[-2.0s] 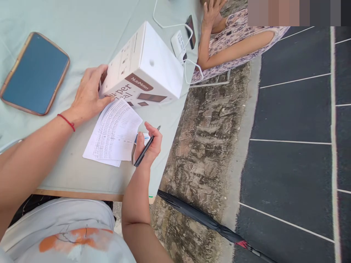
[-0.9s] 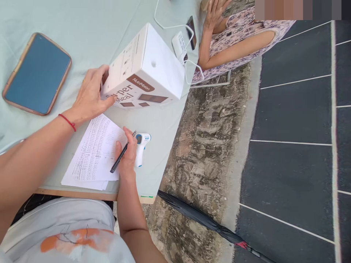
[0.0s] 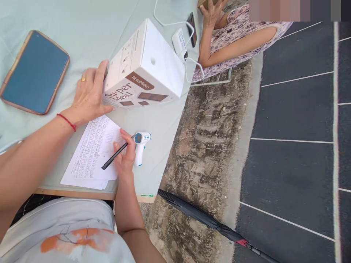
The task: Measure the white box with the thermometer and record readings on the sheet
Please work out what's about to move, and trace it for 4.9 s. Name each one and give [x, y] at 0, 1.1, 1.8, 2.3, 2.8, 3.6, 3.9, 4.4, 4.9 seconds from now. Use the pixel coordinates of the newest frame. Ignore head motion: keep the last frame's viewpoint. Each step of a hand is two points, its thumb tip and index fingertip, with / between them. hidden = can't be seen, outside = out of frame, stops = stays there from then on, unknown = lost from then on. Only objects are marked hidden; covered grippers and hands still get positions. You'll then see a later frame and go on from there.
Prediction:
white Su-per Meal box: [144, 67] [144, 67] [141, 75] [142, 75] [142, 77] [140, 55] [146, 56] stops
black pen: [117, 153] [101, 138] [101, 138] [101, 138] [101, 138] [101, 138] [102, 137] [151, 144] [135, 134]
white and blue infrared thermometer: [141, 146] [141, 146] [146, 136] [136, 128] [132, 129] [140, 140] [141, 144] stops
left hand: [120, 111]/[107, 64] [116, 101]/[106, 57] [123, 96]/[116, 76] [124, 103]/[118, 78] [123, 105]/[119, 75] [106, 89]/[100, 48] [104, 88]/[101, 54] [109, 115]/[107, 57] [108, 119]/[111, 61]
right hand: [116, 143]/[120, 135] [115, 150]/[121, 136] [141, 142]/[136, 135] [134, 132]/[129, 127] [126, 135]/[124, 129] [135, 143]/[144, 141] [119, 143]/[118, 138] [131, 133]/[133, 134] [122, 126]/[119, 127]

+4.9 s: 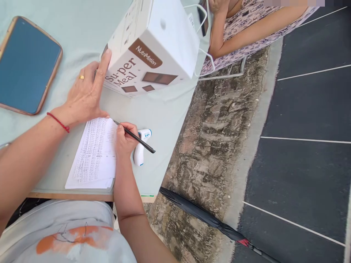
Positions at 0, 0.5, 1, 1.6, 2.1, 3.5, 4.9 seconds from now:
left hand: [105, 118]/[107, 52] [106, 118]/[106, 55] [104, 118]/[106, 54] [107, 117]/[108, 52] [107, 117]/[107, 53] [105, 116]/[107, 52] [102, 101]/[106, 54]

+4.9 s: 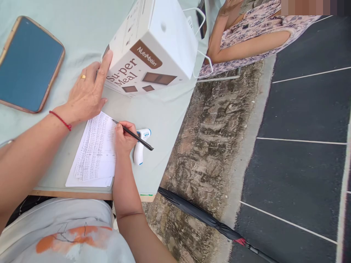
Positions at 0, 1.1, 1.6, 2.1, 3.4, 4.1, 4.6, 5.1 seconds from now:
white Su-per Meal box: [150, 47] [150, 47] [150, 47] [150, 47] [150, 47] [150, 47] [150, 47] [145, 55]
black pen: [133, 134] [133, 135] [134, 135] [133, 135] [135, 135] [131, 159] [93, 153] [93, 153]
left hand: [103, 101]/[108, 55] [103, 115]/[108, 55] [111, 116]/[108, 55] [106, 116]/[107, 55] [112, 115]/[108, 55] [114, 98]/[101, 44] [111, 96]/[104, 48] [120, 97]/[108, 65]
right hand: [119, 124]/[118, 125] [120, 125]/[119, 125] [121, 125]/[120, 126] [120, 125]/[119, 126] [122, 125]/[120, 126] [126, 143]/[124, 138] [120, 143]/[119, 131] [156, 97]/[137, 87]

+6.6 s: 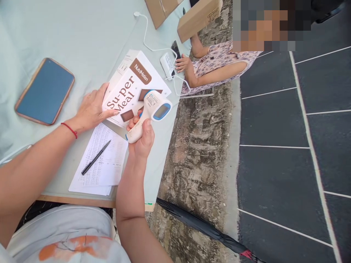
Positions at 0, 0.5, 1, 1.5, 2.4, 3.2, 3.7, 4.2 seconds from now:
black pen: [96, 157] [96, 157] [96, 157] [96, 157] [93, 148] [134, 145] stops
white and blue infrared thermometer: [148, 115] [145, 115] [143, 127] [137, 144] stops
left hand: [121, 113]/[113, 86] [122, 116]/[114, 86] [121, 119]/[111, 81] [116, 112]/[108, 82] [115, 131]/[109, 85] [106, 129]/[106, 82] [108, 128]/[107, 82] [113, 127]/[108, 82]
right hand: [148, 116]/[138, 113] [147, 115]/[133, 113] [137, 131]/[132, 126] [127, 149]/[130, 144] [111, 149]/[107, 150] [119, 135]/[117, 137] stops

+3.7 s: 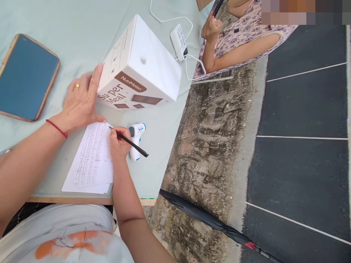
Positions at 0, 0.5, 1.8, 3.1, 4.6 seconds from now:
black pen: [129, 142] [129, 142] [131, 143] [130, 142] [87, 162]
left hand: [103, 122]/[99, 66] [109, 122]/[99, 66] [102, 123]/[99, 66] [102, 125]/[99, 66] [108, 93]/[101, 69]
right hand: [113, 130]/[112, 132] [114, 130]/[113, 132] [117, 131]/[116, 133] [116, 131]/[115, 133] [131, 140]/[136, 138]

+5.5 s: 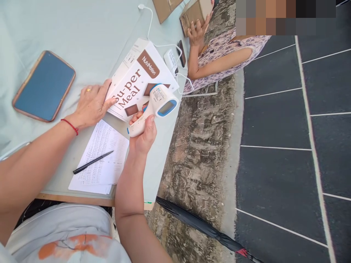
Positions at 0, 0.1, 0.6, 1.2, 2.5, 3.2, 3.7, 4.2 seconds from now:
white Su-per Meal box: [139, 80] [139, 80] [139, 81] [142, 85] [144, 90] stops
black pen: [93, 161] [93, 161] [93, 161] [93, 161] [148, 147] [132, 144] stops
white and blue infrared thermometer: [152, 110] [153, 110] [152, 111] [140, 137] [139, 140] stops
left hand: [116, 101]/[111, 82] [116, 101]/[111, 82] [118, 103]/[112, 83] [118, 107]/[113, 83] [120, 128]/[111, 80] stops
right hand: [156, 111]/[139, 106] [156, 111]/[139, 107] [151, 112]/[138, 112] [134, 142]/[143, 138] [127, 137]/[128, 138] [119, 135]/[118, 136] stops

